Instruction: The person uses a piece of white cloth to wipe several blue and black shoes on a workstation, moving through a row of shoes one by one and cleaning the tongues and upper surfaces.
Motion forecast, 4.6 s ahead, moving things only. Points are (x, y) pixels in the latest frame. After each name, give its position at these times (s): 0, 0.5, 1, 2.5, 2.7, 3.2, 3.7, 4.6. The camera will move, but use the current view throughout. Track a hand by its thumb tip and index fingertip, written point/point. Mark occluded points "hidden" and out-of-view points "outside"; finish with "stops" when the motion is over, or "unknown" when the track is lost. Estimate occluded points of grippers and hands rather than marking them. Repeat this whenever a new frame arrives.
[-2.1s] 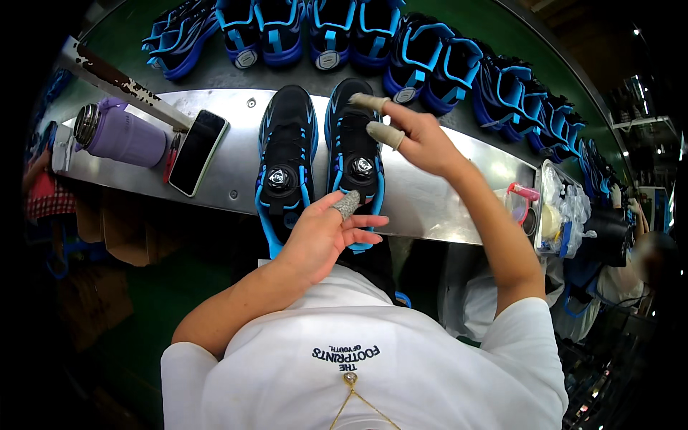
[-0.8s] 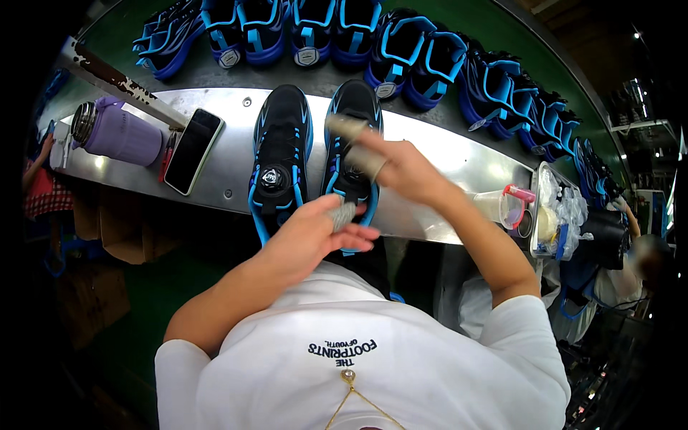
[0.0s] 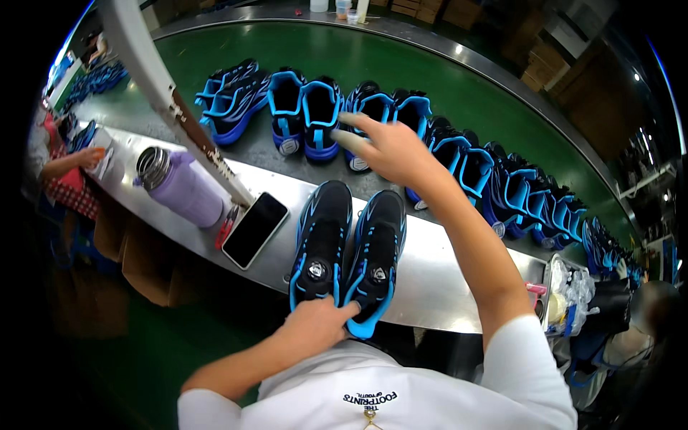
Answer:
black and blue left shoe: (321, 247) (324, 239) (282, 104) (272, 119) stops
black and blue right shoe: (376, 261) (377, 254) (345, 108) (318, 107) stops
black and blue left shoe: (286, 110) (306, 85) (530, 159) (343, 262) (344, 265) (349, 267) (353, 273) (360, 273)
black and blue right shoe: (321, 116) (337, 122) (558, 75) (396, 271) (397, 273) (398, 274) (400, 275) (406, 275)
left hand: (348, 332)/(355, 311) (344, 326)/(353, 305) (328, 138)/(327, 118) (334, 284)/(352, 273) (344, 293)/(357, 282) (360, 289)/(359, 275) (372, 291)/(370, 265) (371, 298)/(381, 260)
right hand: (340, 142)/(347, 122) (312, 95)/(326, 100) (640, 167)/(618, 156) (418, 295)/(405, 280) (402, 306)/(390, 283) (415, 302)/(404, 290) (408, 299)/(400, 283) (428, 306)/(417, 282)

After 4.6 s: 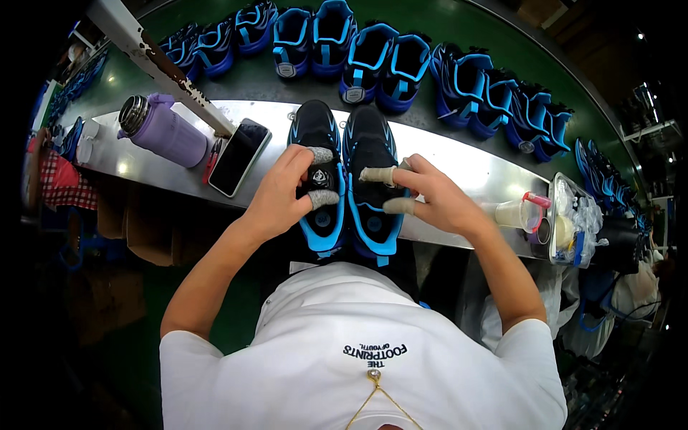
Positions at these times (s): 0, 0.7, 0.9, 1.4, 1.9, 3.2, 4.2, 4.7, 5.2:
black and blue left shoe: (316, 175) (323, 178) (324, 180) (326, 181) (330, 183) (337, 182) (337, 181) (336, 183) (341, 185)
black and blue right shoe: (373, 181) (380, 185) (381, 187) (384, 188) (390, 191) (398, 190) (396, 188) (394, 189) (400, 195)
left hand: (327, 198)/(333, 157) (329, 215)/(327, 177) (335, 191)/(328, 166) (326, 200)/(332, 176) (334, 199)/(337, 169) (391, 232)/(401, 218) (344, 205)/(343, 170) (344, 213)/(350, 163) (352, 221)/(357, 185)
right hand: (393, 206)/(376, 179) (394, 207)/(383, 181) (394, 198)/(385, 176) (387, 205)/(385, 181) (395, 212)/(384, 185) (399, 213)/(393, 188) (400, 169)/(391, 156) (396, 168)/(388, 158) (385, 127)/(379, 117)

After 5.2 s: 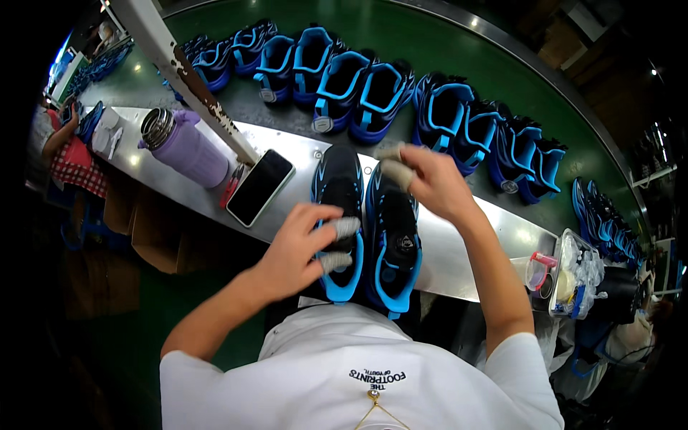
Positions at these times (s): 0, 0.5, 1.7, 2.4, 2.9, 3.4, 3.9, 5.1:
black and blue left shoe: (339, 220) (351, 206) (377, 81) stops
black and blue right shoe: (393, 236) (403, 229) (433, 95) stops
black and blue left shoe: (276, 70) (276, 70) (263, 61) (301, 99) (362, 194) (371, 212) (366, 216) (375, 222)
black and blue right shoe: (313, 66) (313, 66) (310, 61) (335, 48) (427, 208) (444, 220) (431, 223) (443, 230)
black and blue left shoe: (342, 91) (353, 82) (535, 132) (535, 132) hidden hidden hidden hidden
black and blue right shoe: (382, 101) (392, 93) (560, 148) (560, 148) hidden hidden hidden hidden
left hand: (344, 256)/(353, 222) (376, 301)/(390, 276) (293, 93)/(288, 74) (315, 41)/(312, 59) (401, 274)/(387, 248) (413, 304)/(435, 281) (349, 226)/(375, 212) (385, 231)/(390, 214)
right hand: (387, 169)/(383, 158) (341, 111)/(362, 95) (451, 182)/(454, 148) (443, 144)/(438, 131) (449, 245)/(449, 220) (427, 344)/(396, 330) (451, 224)/(441, 195) (440, 246)/(441, 225)

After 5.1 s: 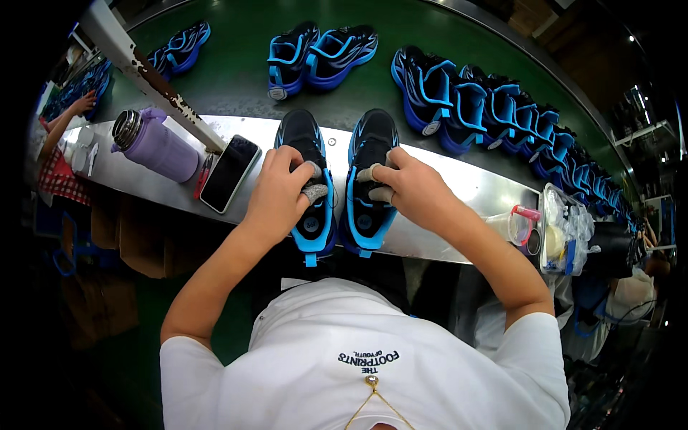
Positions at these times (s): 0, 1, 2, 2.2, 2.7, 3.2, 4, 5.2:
black and blue left shoe: (305, 183) (310, 183) (312, 182) (312, 182) (312, 182) (312, 182) (312, 182) (335, 195)
black and blue right shoe: (371, 181) (380, 183) (387, 187) (386, 186) (391, 184) (394, 185) (400, 189) (412, 196)
left hand: (313, 189)/(315, 172) (311, 200)/(321, 173) (376, 234)/(384, 225) (386, 214)/(396, 209) (389, 213)/(396, 212) (393, 217)/(400, 214) (400, 223)/(409, 217) (344, 208)/(352, 166)
right hand: (371, 197)/(370, 176) (382, 200)/(381, 180) (389, 198)/(385, 175) (391, 200)/(383, 178) (389, 196)/(368, 160) (396, 201)/(367, 171) (407, 210)/(376, 187) (434, 184)/(422, 161)

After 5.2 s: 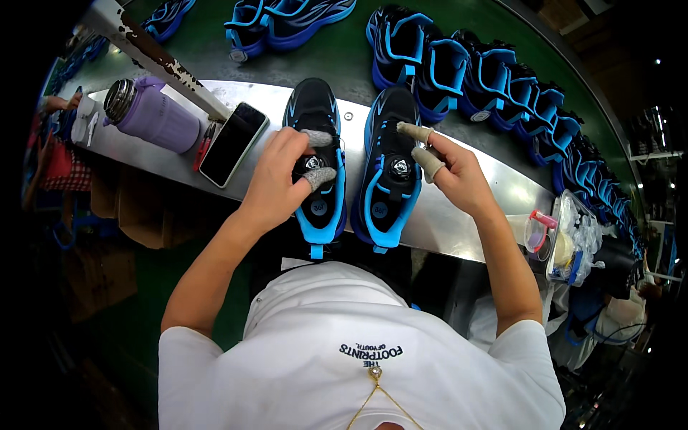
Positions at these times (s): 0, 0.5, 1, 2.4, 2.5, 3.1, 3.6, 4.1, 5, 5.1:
black and blue left shoe: (316, 163) (321, 166) (324, 168) (344, 171) (346, 171) (351, 169) (352, 161) (336, 149) (358, 163) (358, 163)
black and blue right shoe: (390, 169) (395, 169) (414, 172) (414, 172) (414, 172) (414, 172) (416, 168) (407, 186) stops
left hand: (313, 176)/(323, 132) (313, 178)/(326, 146) (321, 207)/(337, 192) (342, 219)/(360, 207) (343, 219)/(362, 206) (344, 212)/(366, 211) (411, 222)/(389, 223) (365, 249)/(365, 230) (394, 225)/(406, 223) (393, 224)/(408, 220)
right hand: (415, 157)/(404, 130) (412, 153)/(397, 133) (319, 184)/(279, 162) (348, 197)/(310, 163) (346, 199)/(313, 166) (434, 196)/(398, 160) (442, 161)/(432, 132) (414, 91)/(402, 72) (414, 158)/(391, 129) (417, 207)/(383, 165)

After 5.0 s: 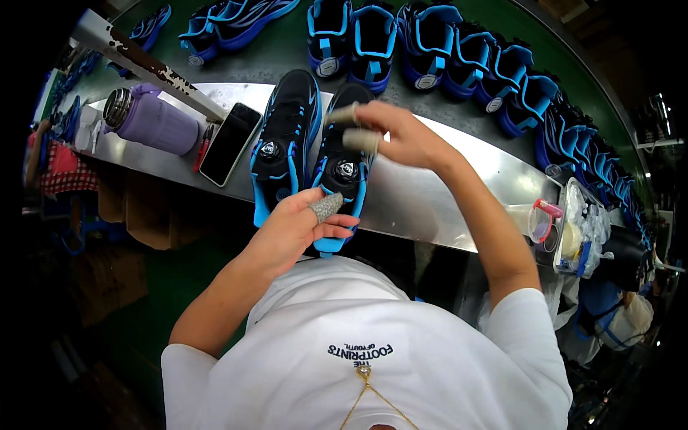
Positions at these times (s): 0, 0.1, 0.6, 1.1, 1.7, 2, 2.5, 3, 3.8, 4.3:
black and blue left shoe: (284, 148) (284, 148) (284, 148) (284, 148) (284, 148) (284, 148) (284, 148) (284, 148) (299, 128) outside
black and blue right shoe: (343, 167) (343, 168) (349, 169) (351, 168) (352, 169) (355, 172) (356, 178) (355, 181) (355, 169) (307, 37)
black and blue left shoe: (329, 37) (329, 37) (329, 37) (329, 37) (329, 37) (329, 37) (329, 37) (329, 37) outside (551, 19)
black and blue right shoe: (372, 46) (372, 46) (372, 46) (372, 46) (372, 46) (372, 46) (372, 46) (372, 46) (368, 18) outside
left hand: (331, 200)/(347, 199) (332, 199)/(349, 197) (332, 210)/(356, 200) (329, 186)/(317, 186) (346, 190)/(336, 169) (344, 196)/(347, 165) (344, 192)/(362, 157) (298, 223)/(285, 184) (325, 214)/(325, 166) (265, 17)/outside
right hand: (346, 141)/(330, 120) (347, 182)/(319, 149) (346, 188)/(305, 161) (360, 190)/(363, 120) (343, 200)/(348, 134) (354, 213)/(354, 144) (354, 189)/(355, 144) (354, 225)/(356, 153) outside/(353, 3) unknown

